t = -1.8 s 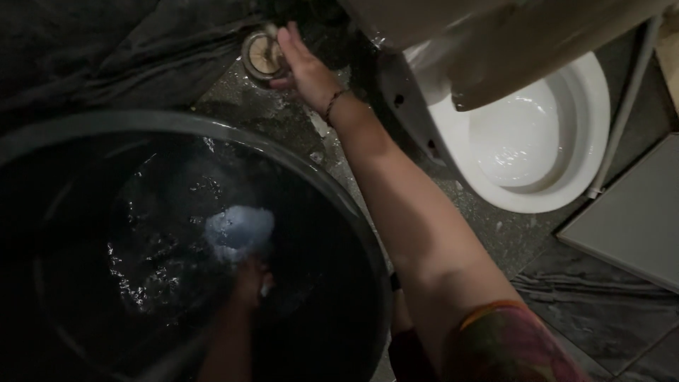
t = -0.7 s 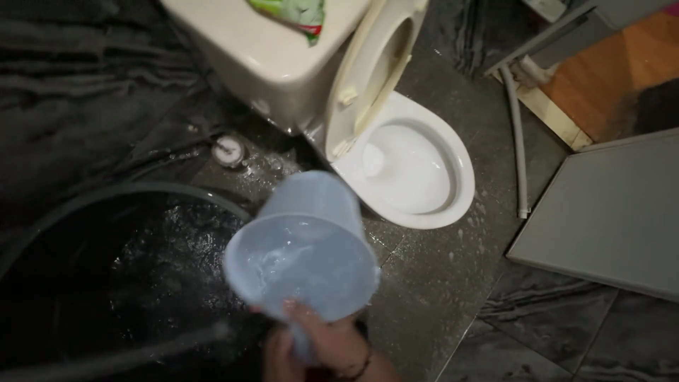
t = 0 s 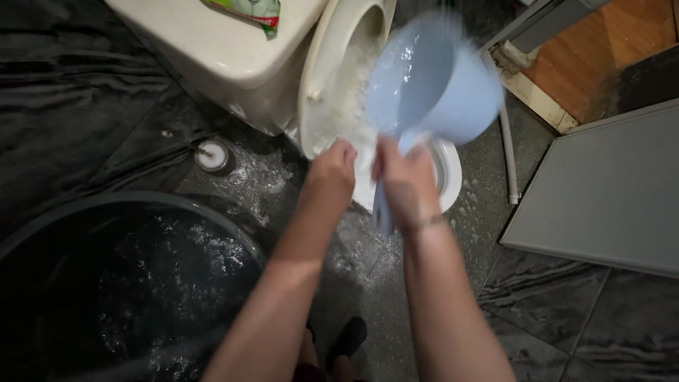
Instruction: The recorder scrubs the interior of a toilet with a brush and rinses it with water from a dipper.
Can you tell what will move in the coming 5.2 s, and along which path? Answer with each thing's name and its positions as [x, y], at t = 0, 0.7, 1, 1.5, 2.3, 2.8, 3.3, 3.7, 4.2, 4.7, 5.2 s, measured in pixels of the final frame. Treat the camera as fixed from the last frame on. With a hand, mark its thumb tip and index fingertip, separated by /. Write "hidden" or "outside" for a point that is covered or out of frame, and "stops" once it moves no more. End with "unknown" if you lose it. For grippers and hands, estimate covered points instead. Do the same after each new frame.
light blue plastic water dipper: [430, 85] [449, 178] [462, 86] [234, 287] [191, 332] outside [394, 345] [366, 277] [371, 297] [388, 275] [413, 302]
left hand: [353, 150]/[351, 156] [345, 209]/[337, 212] [336, 209]/[329, 211] [211, 294]/[197, 286] [173, 335]/[167, 335] [234, 304]/[226, 298] [292, 299]/[291, 285] [300, 300]/[308, 288] [300, 301]/[308, 286] [295, 301]/[306, 288] [293, 300]/[306, 289]
right hand: [385, 139]/[380, 167] [405, 222]/[405, 223] [396, 152]/[422, 139] [272, 331]/[276, 293] [221, 345]/[224, 330] outside outside [371, 283]/[370, 291] [375, 328]/[365, 325] [390, 281]/[388, 281] [405, 306]/[403, 303]

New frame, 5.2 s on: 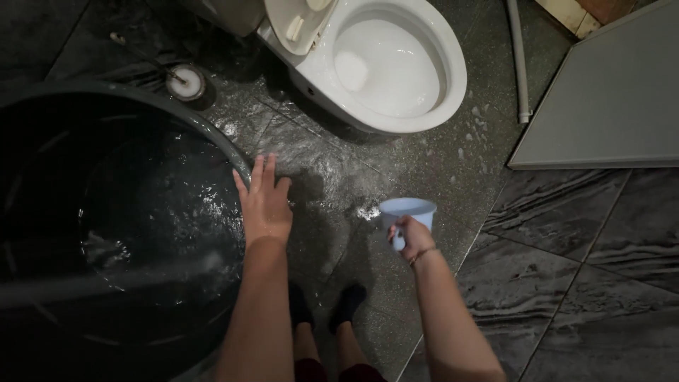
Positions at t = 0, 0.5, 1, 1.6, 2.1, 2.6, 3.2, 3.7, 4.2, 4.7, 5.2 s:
light blue plastic water dipper: [407, 215] [519, 156] [201, 179] [187, 241] [127, 295] [285, 96] outside outside outside outside [133, 174]
left hand: [272, 198]/[286, 186] [277, 197]/[285, 176] [176, 294]/[140, 283] [91, 354]/[86, 342] unknown
right hand: [400, 219]/[397, 218] [434, 183]/[479, 176] [254, 253]/[240, 224] [208, 255]/[212, 249] [189, 322]/[202, 305] [332, 183]/[318, 167] outside outside outside outside [217, 199]/[197, 184]

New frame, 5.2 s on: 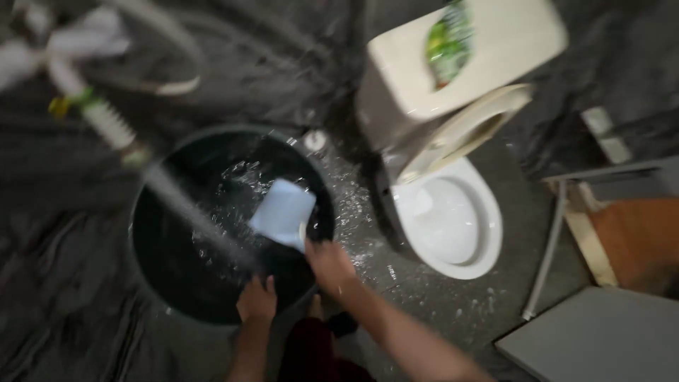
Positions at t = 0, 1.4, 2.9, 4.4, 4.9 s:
light blue plastic water dipper: [283, 213] [271, 197] [554, 176] [371, 249] [283, 243]
left hand: [271, 279]/[258, 279] [329, 222]/[318, 209] [345, 241]/[334, 218] [338, 248]/[324, 224] [222, 310]/[216, 314]
right hand: [315, 257]/[310, 241] [312, 247]/[316, 231] [520, 208]/[519, 204] [377, 313]/[381, 298] [274, 266]/[280, 262]

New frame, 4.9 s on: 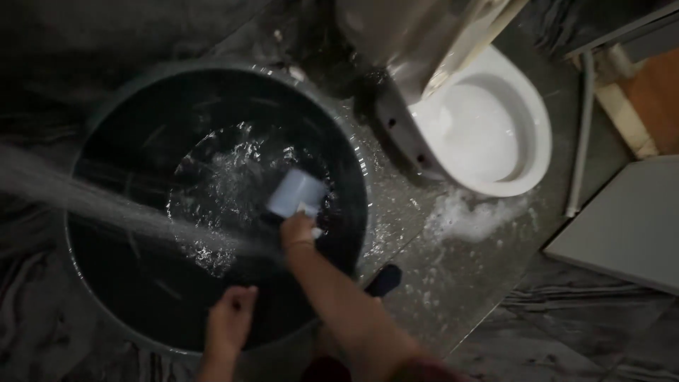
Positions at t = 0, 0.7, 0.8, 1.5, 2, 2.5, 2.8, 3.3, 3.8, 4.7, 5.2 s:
light blue plastic water dipper: [297, 194] [273, 279] [333, 262] [542, 182] [625, 120] [327, 166] [278, 155] [246, 227] [318, 214] [584, 220] [637, 203]
left hand: [253, 288]/[247, 294] [412, 336]/[399, 333] [422, 321]/[410, 316] [442, 204]/[434, 194] [449, 187]/[442, 182] [370, 282]/[360, 237] [336, 310]/[321, 277] [339, 313]/[325, 288] [358, 276]/[348, 248] [387, 224]/[375, 222] [391, 227]/[379, 224]
right hand: [295, 223]/[300, 217] [358, 332]/[348, 303] [418, 351]/[400, 314] [571, 229]/[542, 223] [619, 189]/[610, 182] [385, 223]/[370, 210] [306, 191]/[308, 188] [282, 237]/[285, 228] [369, 295]/[355, 271] [539, 231]/[545, 235] [548, 231]/[596, 222]

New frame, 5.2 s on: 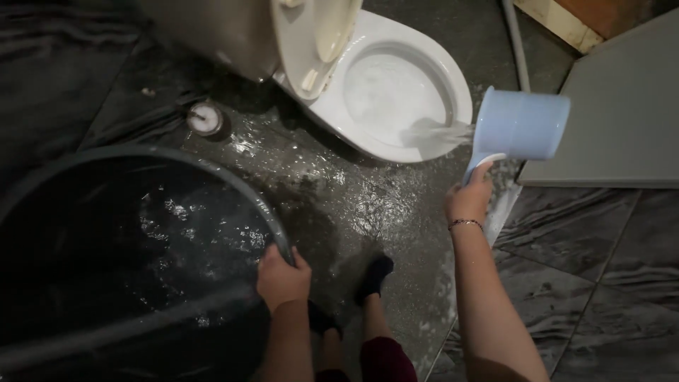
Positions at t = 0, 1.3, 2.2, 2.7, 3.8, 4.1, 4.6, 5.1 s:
light blue plastic water dipper: [520, 126] [138, 299] [427, 162] [490, 152] [185, 171] [197, 236] [144, 320] [134, 270]
left hand: [294, 250]/[282, 252] outside/[169, 380] [279, 226]/[259, 215] [285, 227]/[261, 213] [235, 283]/[216, 278] [173, 365]/[158, 365] [177, 366]/[182, 371] [269, 279]/[265, 266]
right hand: [457, 185]/[493, 159] [185, 314]/[196, 298] [421, 221]/[413, 217] [449, 181]/[456, 181] [251, 242]/[238, 216] [224, 252]/[225, 247] [196, 319]/[201, 303] [219, 324]/[221, 311]

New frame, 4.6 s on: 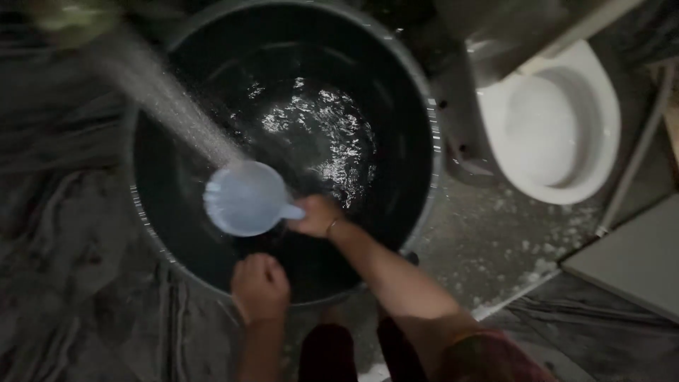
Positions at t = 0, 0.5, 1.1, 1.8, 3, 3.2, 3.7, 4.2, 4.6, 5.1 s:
light blue plastic water dipper: [246, 198] [406, 169] [644, 199] outside [337, 163] [301, 185] [261, 202] [616, 189] [638, 203] outside
left hand: [272, 258]/[271, 265] [391, 237]/[385, 222] [547, 231]/[532, 241] [523, 229]/[490, 215] [346, 309]/[334, 284] [349, 305]/[334, 285] [354, 303]/[346, 262] [443, 205]/[423, 175] [441, 198]/[430, 181] [438, 198]/[430, 182]
right hand: [290, 226]/[294, 215] [436, 261]/[449, 252] [597, 241]/[592, 232] [616, 226]/[626, 224] [333, 190]/[338, 185] [317, 205]/[319, 202] [330, 257]/[323, 235] [600, 281]/[579, 269] [594, 219]/[586, 219] [605, 212]/[668, 206]

